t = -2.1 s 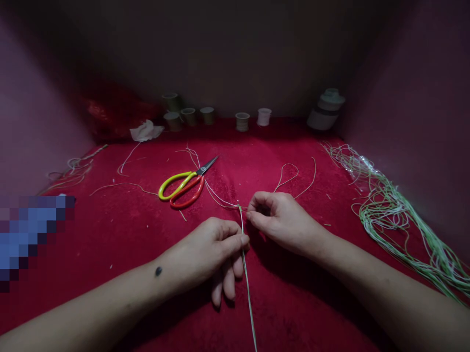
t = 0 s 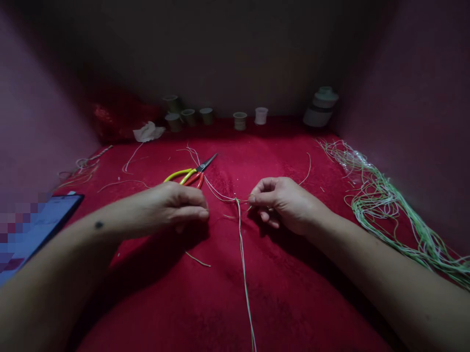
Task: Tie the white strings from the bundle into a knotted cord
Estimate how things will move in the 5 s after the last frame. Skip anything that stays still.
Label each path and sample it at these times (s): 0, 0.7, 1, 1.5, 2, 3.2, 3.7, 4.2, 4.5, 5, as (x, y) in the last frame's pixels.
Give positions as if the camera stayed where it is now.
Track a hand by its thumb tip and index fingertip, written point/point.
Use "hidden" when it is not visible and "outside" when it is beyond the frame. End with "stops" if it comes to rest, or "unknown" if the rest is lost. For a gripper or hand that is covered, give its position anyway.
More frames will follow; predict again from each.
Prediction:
left hand: (211, 213)/(199, 222) (235, 207)/(231, 211) (237, 207)/(230, 211) (240, 225)/(245, 224) (248, 235)/(255, 250) (235, 212)/(238, 220) (241, 220)/(249, 228) (242, 226)/(248, 230) (242, 226)/(248, 230) (241, 231)/(246, 233)
right hand: (249, 201)/(255, 200) (248, 208)/(236, 206) (244, 207)/(236, 206) (251, 202)/(247, 205) (265, 173)/(265, 173) (291, 158)/(292, 137) (245, 203)/(245, 207) (243, 201)/(242, 207) (245, 201)/(243, 207) (241, 206)/(242, 212)

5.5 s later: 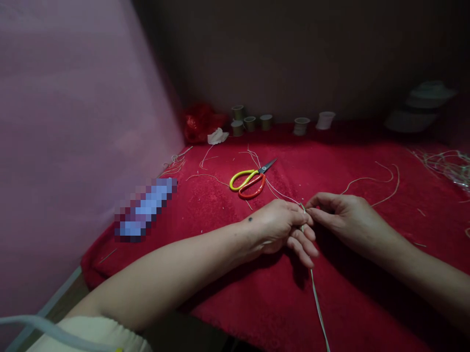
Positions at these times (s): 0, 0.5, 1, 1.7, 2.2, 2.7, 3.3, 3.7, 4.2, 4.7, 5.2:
left hand: (308, 220)/(314, 223) (312, 221)/(314, 225) (317, 222)/(316, 235) (307, 228)/(318, 227) (328, 230)/(342, 238) (264, 194)/(258, 197) (296, 205)/(294, 205) (300, 209)/(295, 210) (317, 234)/(313, 241) (318, 238)/(322, 256) (314, 232)/(304, 243)
right hand: (309, 210)/(309, 218) (313, 209)/(307, 214) (313, 210)/(306, 214) (313, 211)/(316, 218) (317, 208)/(318, 213) (326, 204)/(334, 209) (322, 212)/(306, 205) (309, 210)/(307, 212) (319, 201)/(323, 208) (371, 168)/(375, 171) (383, 169)/(391, 168)

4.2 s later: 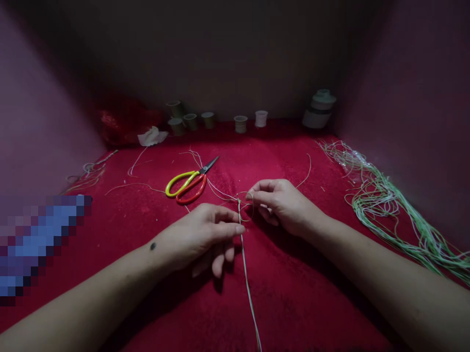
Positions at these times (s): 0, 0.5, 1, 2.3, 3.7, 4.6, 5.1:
left hand: (245, 229)/(247, 236) (249, 232)/(249, 250) (243, 228)/(237, 241) (244, 218)/(241, 224) (245, 217)/(242, 221) (244, 219)/(244, 209) (244, 219)/(244, 209)
right hand: (248, 197)/(252, 202) (286, 161)/(288, 163) (296, 161)/(300, 160) (248, 204)/(246, 207) stops

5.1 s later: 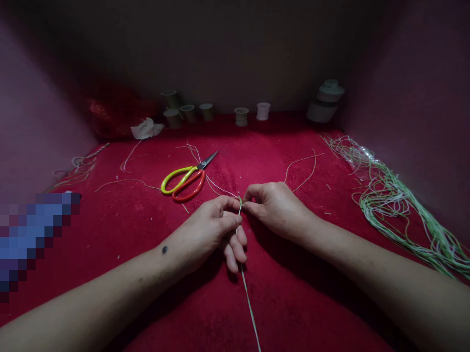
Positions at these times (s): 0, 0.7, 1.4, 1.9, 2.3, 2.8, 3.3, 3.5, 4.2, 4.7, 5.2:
white strings forming a knotted cord: (240, 208) (241, 209) (239, 210) (243, 209) (241, 214) (242, 213) (241, 212) (244, 212) (248, 215) stops
left hand: (246, 219)/(246, 208) (245, 219)/(246, 208) (242, 215)/(240, 219) (256, 226)/(270, 217) (208, 249)/(197, 255) (228, 210)/(224, 214) (238, 210)/(238, 210) (241, 208)/(238, 210) (258, 241)/(259, 251) (256, 231)/(256, 250) (257, 237)/(251, 255)
right hand: (247, 204)/(245, 206) (246, 205)/(245, 207) (252, 208)/(257, 215) (252, 201)/(254, 206) (254, 205)/(261, 208) (260, 205)/(251, 197) (251, 210)/(238, 209) (248, 210)/(240, 209) (262, 183)/(263, 185) (268, 177)/(270, 178) (264, 207)/(263, 209)

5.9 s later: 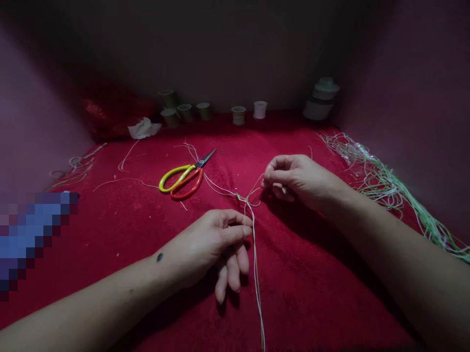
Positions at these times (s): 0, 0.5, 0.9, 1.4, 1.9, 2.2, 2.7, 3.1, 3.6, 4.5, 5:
left hand: (253, 230)/(257, 231) (251, 234)/(258, 237) (250, 236)/(259, 243) (249, 241)/(258, 251) (244, 233)/(247, 233) (245, 210)/(253, 219) (246, 220)/(246, 227) (245, 222)/(248, 226) (245, 220)/(246, 223) (257, 229)/(272, 219) (263, 239)/(277, 234)
right hand: (264, 178)/(268, 179) (277, 160)/(267, 155) (293, 143)/(277, 137) (296, 146)/(287, 138) (296, 157)/(292, 147) (252, 198)/(248, 196) (249, 196)/(249, 200) (249, 195)/(248, 198) (250, 194)/(248, 196) (246, 198)/(249, 203) (243, 199)/(247, 204)

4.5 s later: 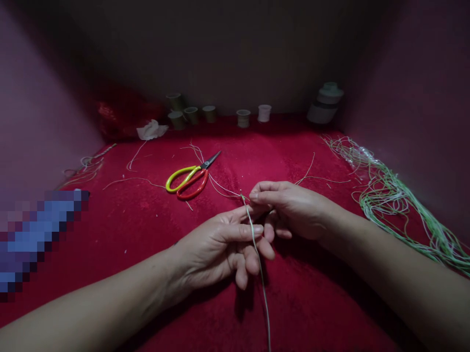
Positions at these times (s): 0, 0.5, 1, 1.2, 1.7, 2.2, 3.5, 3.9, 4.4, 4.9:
left hand: (262, 229)/(277, 220) (268, 239)/(281, 234) (200, 209)/(194, 208) (208, 202)/(206, 211) (236, 203)/(237, 205) (239, 199)/(245, 188) (252, 233)/(250, 250) (247, 213)/(253, 219) (252, 217)/(250, 225) (252, 217)/(251, 222)
right hand: (251, 198)/(254, 204) (248, 200)/(252, 205) (257, 199)/(264, 207) (256, 198)/(263, 205) (260, 199)/(245, 195) (248, 200)/(251, 203) (303, 153)/(301, 153) (265, 188)/(261, 180) (262, 195)/(259, 195) (251, 206)/(249, 209)

